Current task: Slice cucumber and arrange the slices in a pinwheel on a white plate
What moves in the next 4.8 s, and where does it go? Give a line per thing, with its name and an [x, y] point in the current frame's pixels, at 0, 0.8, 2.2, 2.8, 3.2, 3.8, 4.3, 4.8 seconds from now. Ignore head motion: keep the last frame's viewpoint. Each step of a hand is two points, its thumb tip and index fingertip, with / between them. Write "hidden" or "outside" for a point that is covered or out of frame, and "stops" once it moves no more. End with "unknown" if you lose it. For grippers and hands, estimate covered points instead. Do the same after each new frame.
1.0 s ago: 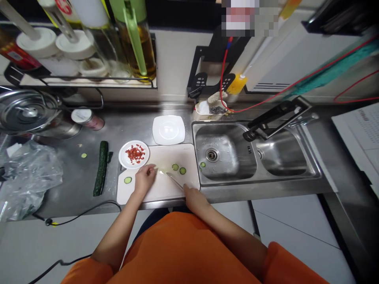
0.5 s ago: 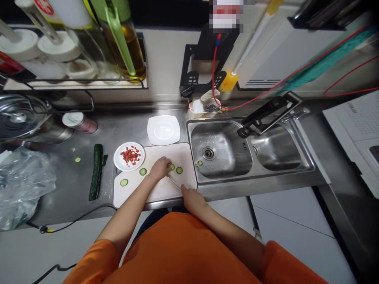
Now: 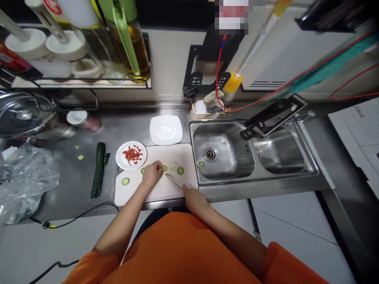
kitchen knife with black handle: [176, 184] [173, 178] [176, 183] [176, 183] [178, 184] [179, 183] [177, 182] [173, 177]
cucumber slice: [165, 169] [163, 169] [158, 168] [146, 169] stops
cucumber slice: [181, 170] [181, 170] [181, 170] [181, 170] [181, 170] [181, 169] [164, 164] [163, 167]
left hand: [161, 168]/[162, 168] [161, 171]/[161, 167] [157, 167]/[155, 170] [145, 170]/[144, 170] [180, 170]/[179, 167] [180, 168]/[180, 168] [161, 163]/[162, 162] [161, 170]/[161, 166]
right hand: [191, 197]/[184, 190] [185, 187]/[179, 184] [191, 194]/[184, 189] [191, 195]/[184, 189] [189, 194]/[184, 190] [190, 194]/[184, 189] [191, 195]/[184, 188] [185, 188]/[180, 181]

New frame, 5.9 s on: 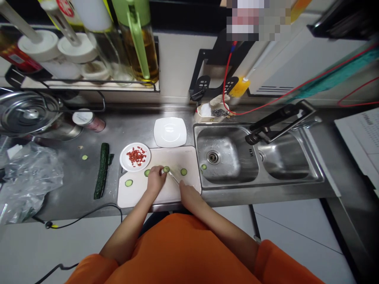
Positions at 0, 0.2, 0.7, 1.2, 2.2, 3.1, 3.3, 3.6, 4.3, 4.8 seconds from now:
kitchen knife with black handle: [176, 179] [178, 183] [180, 184] [181, 185] [186, 185] [178, 181] [177, 181] [177, 181] [177, 185] [182, 189]
cucumber slice: [166, 169] [166, 169] [151, 170] [149, 171] stops
cucumber slice: [184, 172] [184, 172] [184, 172] [184, 172] [178, 164] [167, 170] stops
left hand: [164, 172]/[164, 169] [165, 171]/[165, 170] [149, 171]/[147, 171] [150, 171]/[149, 170] [176, 165]/[175, 164] [165, 173]/[165, 169] stops
right hand: [187, 193]/[181, 187] [190, 196]/[185, 190] [193, 197]/[186, 191] [193, 197]/[187, 191] [191, 195]/[186, 192] [188, 192]/[182, 187] [187, 192]/[181, 187] [186, 192]/[181, 187] [187, 196]/[182, 190] [192, 200]/[187, 194]

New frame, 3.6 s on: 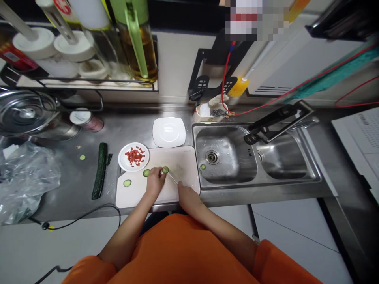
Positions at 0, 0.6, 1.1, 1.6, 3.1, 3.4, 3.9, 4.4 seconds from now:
kitchen knife with black handle: [175, 181] [176, 185] [180, 189] [180, 188] [194, 170] [192, 171] [195, 169] [195, 169]
cucumber slice: [165, 170] [165, 170] [166, 171] [150, 172] stops
left hand: [164, 173]/[164, 169] [163, 173]/[164, 169] [165, 171]/[164, 172] [149, 172]/[147, 172] [146, 175]/[143, 172] [146, 174]/[144, 171] [152, 156]/[149, 151] [156, 139]/[156, 139]
right hand: [185, 192]/[180, 187] [186, 196]/[181, 190] [191, 200]/[186, 194] [193, 199]/[186, 193] [195, 184]/[193, 169] [193, 183]/[192, 170] [191, 171]/[190, 166] [188, 137]/[185, 136]

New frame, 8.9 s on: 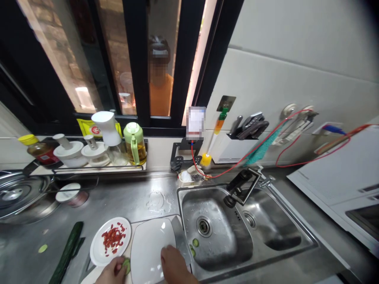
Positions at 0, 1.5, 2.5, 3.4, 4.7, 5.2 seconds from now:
cucumber slice: [126, 265] [146, 251] [153, 228] stops
left hand: [123, 265]/[124, 260] [118, 263]/[117, 265] [148, 227]/[150, 227] [150, 230]/[153, 225] [143, 229]/[145, 225] [115, 272]/[114, 268]
right hand: [166, 257]/[162, 259] [147, 249]/[148, 251] [154, 229]/[156, 226] [153, 234]/[153, 234] [156, 235]/[153, 235] [156, 256]/[152, 256]

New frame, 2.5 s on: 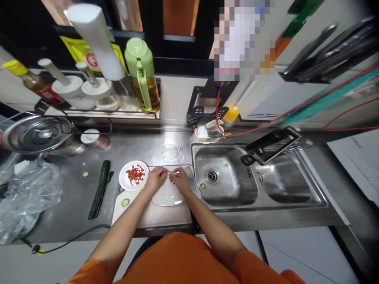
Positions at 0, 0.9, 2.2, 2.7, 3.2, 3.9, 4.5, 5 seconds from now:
cucumber slice: [145, 192] [145, 192] [145, 192] [145, 192] [145, 193] [165, 188] [168, 170] [168, 171]
left hand: [165, 172]/[167, 172] [167, 174]/[169, 171] [160, 173]/[163, 170] [141, 196]/[140, 193] [146, 194]/[142, 194] [163, 183]/[166, 187] [164, 173]/[163, 171] [164, 172]/[164, 171]
right hand: [171, 174]/[172, 172] [170, 177]/[170, 177] [172, 178]/[170, 178] [172, 192]/[169, 192] [167, 195]/[164, 195] [168, 185]/[167, 186] [171, 167]/[169, 169] [171, 168]/[169, 169]

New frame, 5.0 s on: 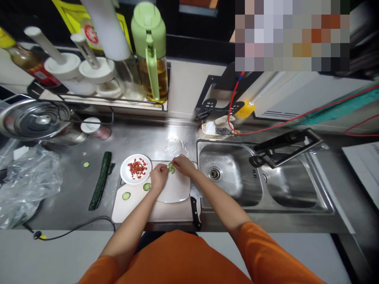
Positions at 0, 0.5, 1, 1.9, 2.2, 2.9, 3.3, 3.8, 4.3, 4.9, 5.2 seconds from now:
cucumber slice: [147, 187] [147, 187] [147, 187] [147, 187] [147, 187] [147, 187] [149, 190] [168, 188] [183, 182] stops
left hand: [167, 168]/[167, 167] [167, 169]/[168, 168] [167, 169]/[168, 167] [147, 187]/[145, 187] [147, 187]/[144, 187] [147, 187]/[145, 188] [151, 191]/[147, 192] [167, 182]/[170, 187] [183, 183]/[182, 181] stops
right hand: [175, 164]/[173, 165] [174, 164]/[173, 166] [174, 164]/[174, 165] [177, 192]/[175, 195] [175, 193]/[174, 195] [173, 192]/[172, 195] [166, 191]/[163, 189] [173, 186]/[171, 186] [188, 181]/[185, 181] [190, 179]/[188, 179] [191, 179]/[189, 178]

